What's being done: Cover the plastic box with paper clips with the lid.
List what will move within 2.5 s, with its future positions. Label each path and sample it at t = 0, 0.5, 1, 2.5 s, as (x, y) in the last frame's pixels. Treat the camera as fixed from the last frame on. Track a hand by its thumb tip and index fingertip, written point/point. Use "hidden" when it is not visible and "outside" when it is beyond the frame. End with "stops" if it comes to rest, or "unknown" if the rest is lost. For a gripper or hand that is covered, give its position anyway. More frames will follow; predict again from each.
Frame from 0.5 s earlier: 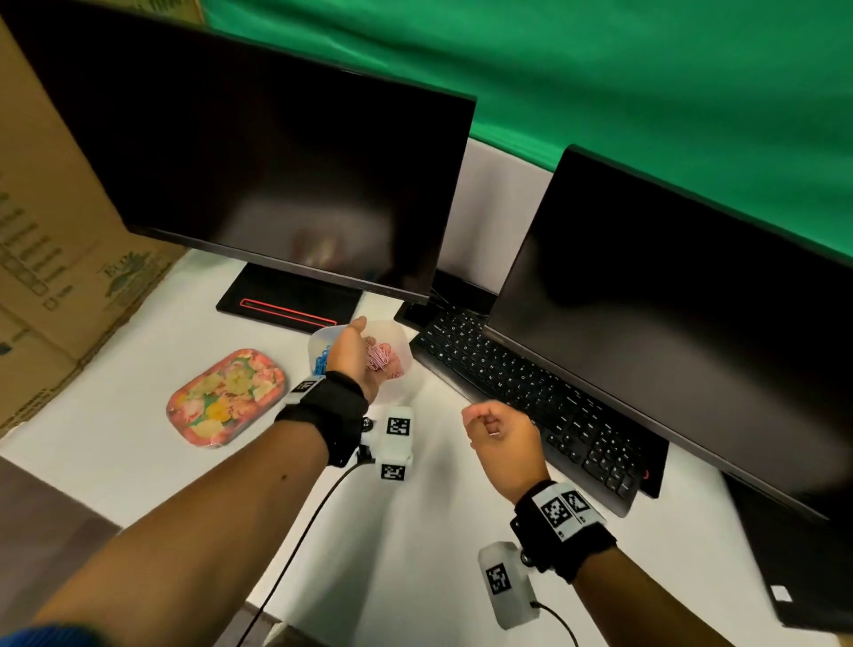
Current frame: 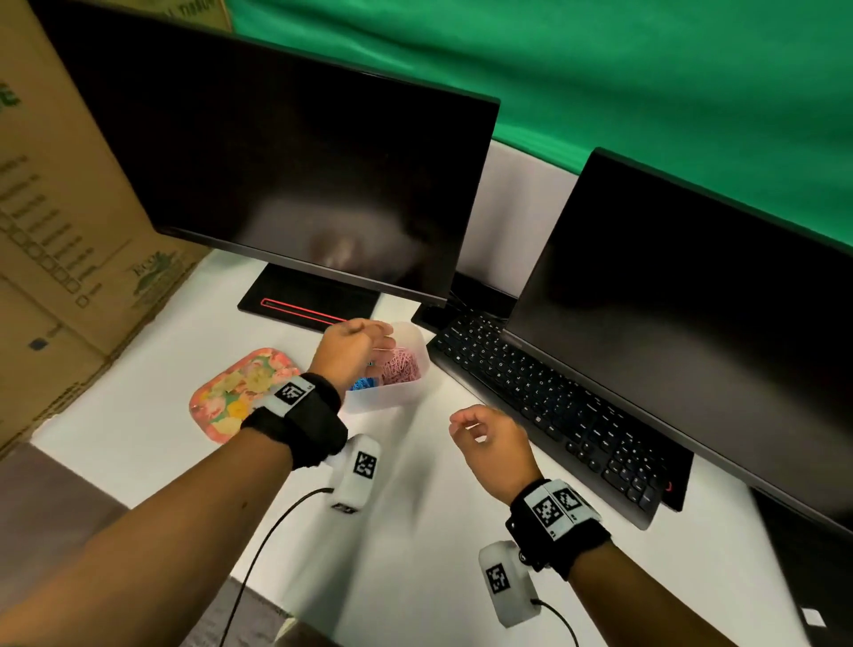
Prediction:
colorful floral lid: (240, 391) (267, 379) (302, 344) (391, 376)
clear plastic box: (386, 372) (386, 372) (374, 369) (391, 402)
left hand: (382, 330)/(390, 330) (277, 429)/(250, 363) (294, 402)/(287, 316) (361, 433)/(392, 335)
right hand: (456, 426)/(450, 425) (419, 400)/(415, 340) (406, 398)/(395, 321) (412, 423)/(422, 347)

